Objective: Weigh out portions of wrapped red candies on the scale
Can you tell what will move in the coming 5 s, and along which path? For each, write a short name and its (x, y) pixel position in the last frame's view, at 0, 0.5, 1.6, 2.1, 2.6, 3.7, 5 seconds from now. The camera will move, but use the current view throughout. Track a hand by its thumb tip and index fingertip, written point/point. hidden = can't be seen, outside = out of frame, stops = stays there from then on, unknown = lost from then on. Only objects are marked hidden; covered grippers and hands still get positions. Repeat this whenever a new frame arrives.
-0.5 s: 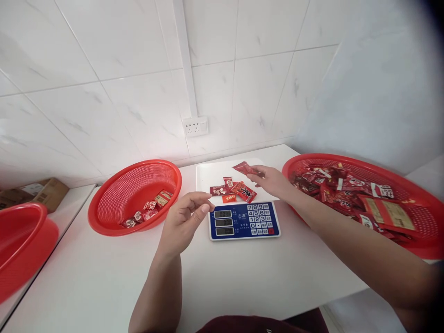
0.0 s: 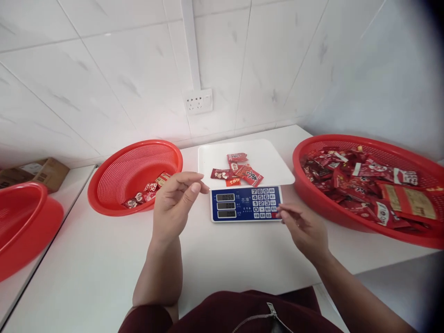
right hand: (281, 211)/(275, 206) (256, 242)/(249, 240) (310, 165)/(303, 170) unknown

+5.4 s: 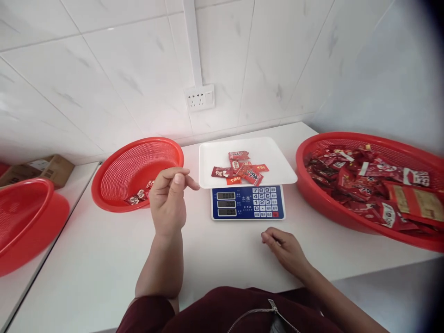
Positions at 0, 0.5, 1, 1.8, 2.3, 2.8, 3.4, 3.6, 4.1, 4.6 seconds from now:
red plastic basket: (137, 174) (137, 174) (137, 174) (132, 169) outside stops
red plastic basket: (28, 222) (28, 222) (28, 222) (28, 222) hidden hidden (133, 260) (131, 245) (154, 181) (147, 186)
left hand: (179, 175)/(188, 174) (201, 249)/(213, 224) (221, 232)/(222, 223) (132, 203)/(128, 201) unknown
right hand: (264, 232)/(266, 244) (251, 242)/(256, 254) (252, 245)/(252, 254) stops

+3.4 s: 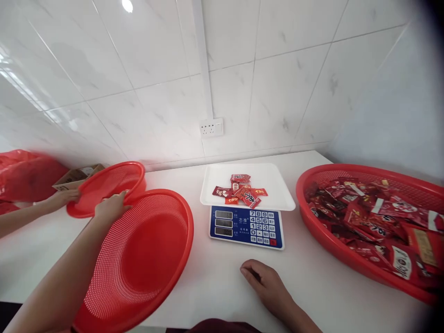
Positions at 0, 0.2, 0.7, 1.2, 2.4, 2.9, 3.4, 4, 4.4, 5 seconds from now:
red plastic basket: (135, 257) (136, 244) (166, 192) (159, 196) stops
red packet with black characters: (250, 198) (250, 198) (250, 198) (250, 198) (250, 198) (243, 196) (205, 201) (156, 209) stops
light red candy packet: (240, 179) (240, 179) (240, 179) (240, 179) (240, 179) (240, 179) (240, 179) (199, 173) (179, 196) (179, 196)
orange-red candy with yellow lettering: (260, 192) (260, 192) (260, 192) (260, 192) (260, 192) (260, 192) (260, 192) (260, 192) (259, 188) (241, 177)
left hand: (133, 203)/(127, 194) (128, 196)/(121, 200) (134, 193)/(127, 198) (218, 196)/(219, 181) (199, 194)/(201, 187) (230, 248)/(236, 248) (229, 252)/(236, 254) (227, 248)/(233, 252) stops
right hand: (243, 267)/(243, 277) (243, 268)/(243, 278) (243, 268)/(242, 277) (243, 268)/(242, 276) (245, 248)/(243, 253) (243, 199)/(244, 198) (221, 171)/(220, 163) (219, 162)/(218, 149) (265, 193)/(258, 184) (239, 181)/(238, 180)

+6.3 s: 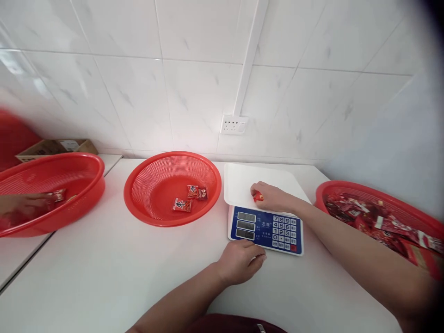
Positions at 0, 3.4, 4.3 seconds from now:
right hand: (260, 203)/(253, 198) (340, 229)/(342, 227) (352, 203)/(346, 196)

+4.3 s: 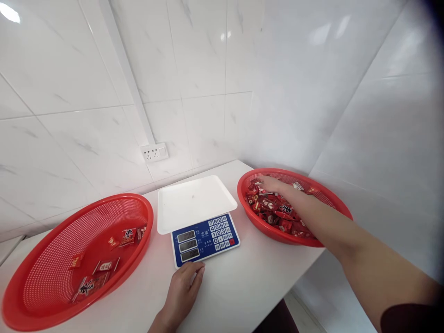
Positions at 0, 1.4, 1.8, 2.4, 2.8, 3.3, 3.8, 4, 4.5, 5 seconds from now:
small bright orange candy: hidden hidden hidden hidden (203, 203) (193, 197) stops

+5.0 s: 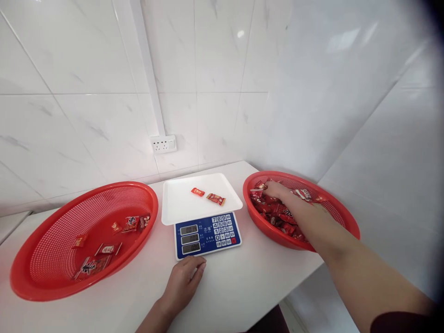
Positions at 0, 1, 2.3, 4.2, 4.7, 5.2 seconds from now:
red packet with pale gold lettering: hidden (218, 184) (180, 211) stops
red packet with long white label: hidden hidden hidden hidden (259, 185) (200, 196)
left hand: (203, 265)/(207, 265) (203, 267)/(208, 268) (205, 270)/(209, 269) (213, 282)/(217, 279) stops
right hand: (260, 190)/(263, 189) (212, 192)/(213, 189) (203, 195)/(202, 186) unknown

